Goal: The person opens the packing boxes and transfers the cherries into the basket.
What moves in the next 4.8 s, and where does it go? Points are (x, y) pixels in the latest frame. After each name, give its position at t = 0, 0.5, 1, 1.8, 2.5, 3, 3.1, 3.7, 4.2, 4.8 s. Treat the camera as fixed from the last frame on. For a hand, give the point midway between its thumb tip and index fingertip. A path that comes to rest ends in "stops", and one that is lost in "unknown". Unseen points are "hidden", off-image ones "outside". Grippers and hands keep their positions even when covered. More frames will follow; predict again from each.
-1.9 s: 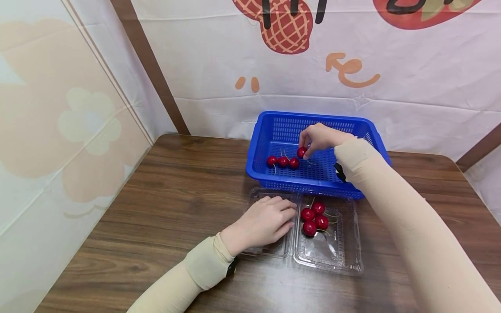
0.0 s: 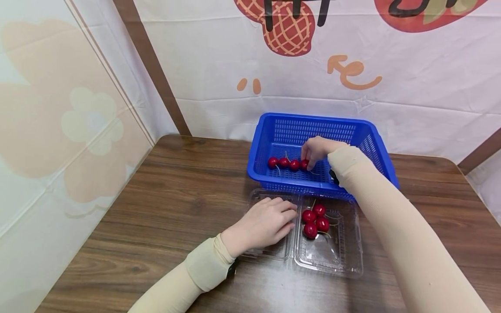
right hand: (295, 165) (295, 165) (295, 165) (294, 165) (294, 163) (296, 155) (298, 154) (308, 149) (314, 149) (319, 156)

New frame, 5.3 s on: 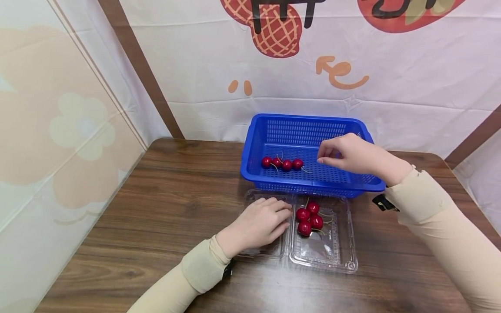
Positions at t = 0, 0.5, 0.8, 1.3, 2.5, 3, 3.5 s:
right hand: (309, 163) (309, 172) (309, 180) (310, 191) unknown

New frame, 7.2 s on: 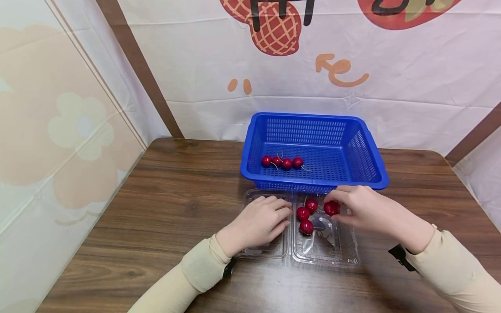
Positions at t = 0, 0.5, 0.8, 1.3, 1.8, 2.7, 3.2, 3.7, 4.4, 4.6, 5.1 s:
red cherry: (331, 208) (334, 201) (334, 197) (331, 188) (329, 178) (323, 162) (319, 157) (315, 154) (310, 151) stops
right hand: (318, 211) (320, 204) (320, 199) (318, 191) (316, 181) (310, 165) (307, 161) (303, 157) (297, 154) stops

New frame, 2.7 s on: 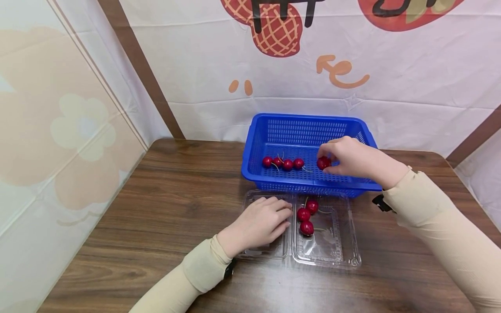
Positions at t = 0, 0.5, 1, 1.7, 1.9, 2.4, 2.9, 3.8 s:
red cherry: (324, 163) (320, 158) (316, 154) (311, 152) (310, 151) (308, 151) (308, 149) (309, 154)
right hand: (311, 166) (308, 161) (304, 158) (298, 155) stops

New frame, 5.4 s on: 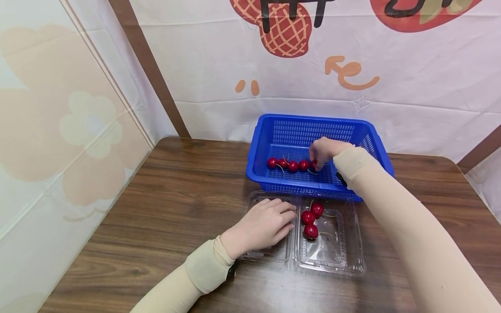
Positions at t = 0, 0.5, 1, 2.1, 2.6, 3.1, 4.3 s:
right hand: (304, 166) (303, 166) (303, 166) (303, 159) (304, 155) (309, 153) (327, 174)

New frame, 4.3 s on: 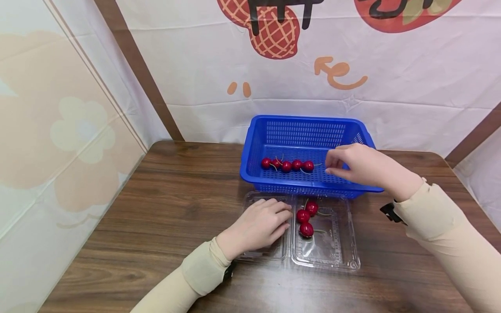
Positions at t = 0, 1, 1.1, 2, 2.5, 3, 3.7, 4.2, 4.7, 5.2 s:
red cherry: (306, 230) (306, 230) (306, 230) (306, 230) (306, 230) (306, 231) (307, 229) (314, 219) (323, 207) (327, 198)
right hand: (317, 172) (309, 205) (307, 210) (299, 228) (295, 232) (293, 234) (294, 231) (300, 221) (309, 210) (312, 201)

